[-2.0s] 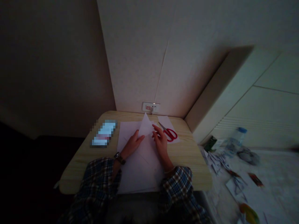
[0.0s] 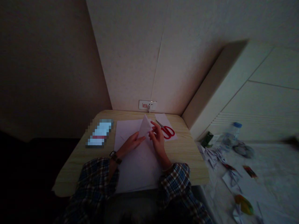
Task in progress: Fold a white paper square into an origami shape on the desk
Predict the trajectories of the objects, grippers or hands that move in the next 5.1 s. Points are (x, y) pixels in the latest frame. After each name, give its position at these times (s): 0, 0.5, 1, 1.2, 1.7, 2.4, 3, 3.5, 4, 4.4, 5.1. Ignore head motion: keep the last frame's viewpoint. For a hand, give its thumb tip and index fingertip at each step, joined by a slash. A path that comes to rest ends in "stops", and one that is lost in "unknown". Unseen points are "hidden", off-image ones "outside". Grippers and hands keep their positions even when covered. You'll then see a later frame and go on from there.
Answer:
right hand: (150, 131)/(151, 123) (154, 128)/(150, 135) (152, 128)/(150, 135) (151, 129)/(149, 135) (149, 130)/(148, 135) (150, 129)/(150, 134) (146, 132)/(146, 136) (148, 131)/(148, 136) (149, 131)/(149, 135) stops

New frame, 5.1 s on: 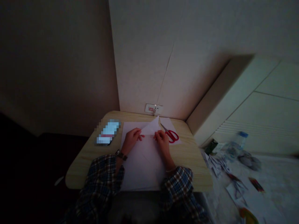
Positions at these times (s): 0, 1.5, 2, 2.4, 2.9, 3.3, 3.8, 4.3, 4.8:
folded white paper square: (151, 128) (147, 131) (146, 131) (144, 131) (141, 133) (146, 126) (148, 127) (148, 128) (148, 130)
left hand: (141, 132)/(142, 134) (150, 139)/(146, 137) (147, 135)/(144, 137) (141, 131)/(137, 133) (128, 125)/(125, 126) (134, 131)/(136, 126) (140, 130)/(140, 131) (141, 130)/(141, 126) (143, 132)/(142, 126)
right hand: (155, 133)/(155, 138) (148, 137)/(149, 140) (147, 138)/(148, 142) (145, 140)/(148, 143) (145, 140)/(147, 144) (158, 132)/(158, 136) (157, 132)/(156, 130) (155, 133)/(155, 131) (154, 133)/(154, 133)

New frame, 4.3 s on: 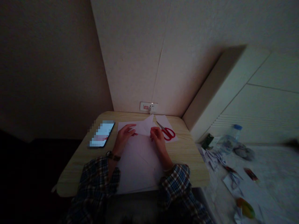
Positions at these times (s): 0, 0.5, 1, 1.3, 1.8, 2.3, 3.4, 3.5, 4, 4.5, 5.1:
folded white paper square: (144, 127) (144, 129) (144, 130) (142, 126) (143, 127) (145, 129) (143, 136) (144, 136) (141, 134) (141, 130) (140, 132)
left hand: (136, 130)/(136, 125) (138, 132)/(138, 125) (136, 129)/(137, 126) (133, 127)/(134, 131) (138, 131)/(137, 131) (135, 134)/(137, 130) (135, 132)/(136, 128) (135, 132)/(136, 128) (132, 132)/(134, 132) (134, 135)/(136, 125) (135, 132)/(135, 129)

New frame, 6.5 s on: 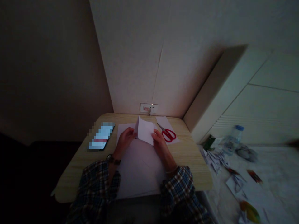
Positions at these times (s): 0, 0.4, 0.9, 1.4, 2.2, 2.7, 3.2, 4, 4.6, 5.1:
folded white paper square: (145, 131) (147, 132) (148, 132) (146, 133) (145, 135) (140, 133) (140, 134) (138, 136) (142, 134) (145, 132)
left hand: (138, 133)/(136, 134) (141, 135)/(138, 133) (132, 128)/(139, 130) (136, 130)/(140, 130) (141, 136)/(140, 131) (137, 132)/(135, 127) (131, 129)/(132, 132) (131, 129)/(127, 133) (129, 129)/(126, 127) (131, 130)/(134, 128)
right hand: (153, 134)/(152, 131) (150, 136)/(150, 128) (149, 136)/(150, 130) (148, 137)/(149, 132) (148, 135)/(151, 129) (144, 139)/(148, 134) (144, 139)/(148, 133) (144, 140)/(146, 133) (151, 134)/(155, 127) (156, 133)/(153, 130)

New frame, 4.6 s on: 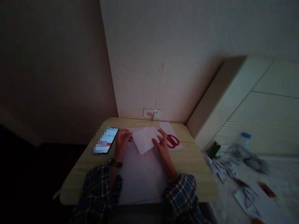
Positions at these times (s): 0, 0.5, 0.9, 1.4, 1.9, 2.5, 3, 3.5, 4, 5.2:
folded white paper square: (145, 139) (147, 137) (145, 136) (147, 137) (146, 137) (146, 135) (145, 132) (146, 132) (146, 134) (151, 136)
left hand: (132, 133)/(129, 132) (134, 135)/(137, 133) (133, 133)/(133, 133) (136, 135)/(135, 135) (134, 134)/(135, 133) (133, 134)/(134, 132) (132, 134)/(134, 131) (135, 134)/(134, 132) (141, 139)/(140, 138) (145, 142)/(144, 145)
right hand: (153, 140)/(158, 132) (158, 138)/(156, 136) (158, 139)/(156, 141) (163, 135)/(158, 131) (157, 138)/(157, 139) (160, 138)/(157, 138) (157, 139)/(154, 136) (157, 137)/(156, 137) (155, 138)/(156, 139) (161, 136)/(158, 145)

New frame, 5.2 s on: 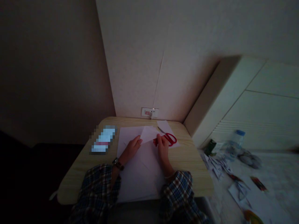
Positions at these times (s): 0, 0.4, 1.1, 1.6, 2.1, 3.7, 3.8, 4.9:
folded white paper square: (149, 134) (150, 135) (150, 135) (143, 144) (145, 144) (144, 138) (144, 138) (142, 140)
left hand: (143, 140)/(142, 144) (145, 142)/(144, 145) (145, 144)/(145, 148) (141, 137)/(144, 132) (140, 138)/(144, 134) (139, 137)/(139, 137) (139, 137)/(140, 137) (137, 135)/(141, 135)

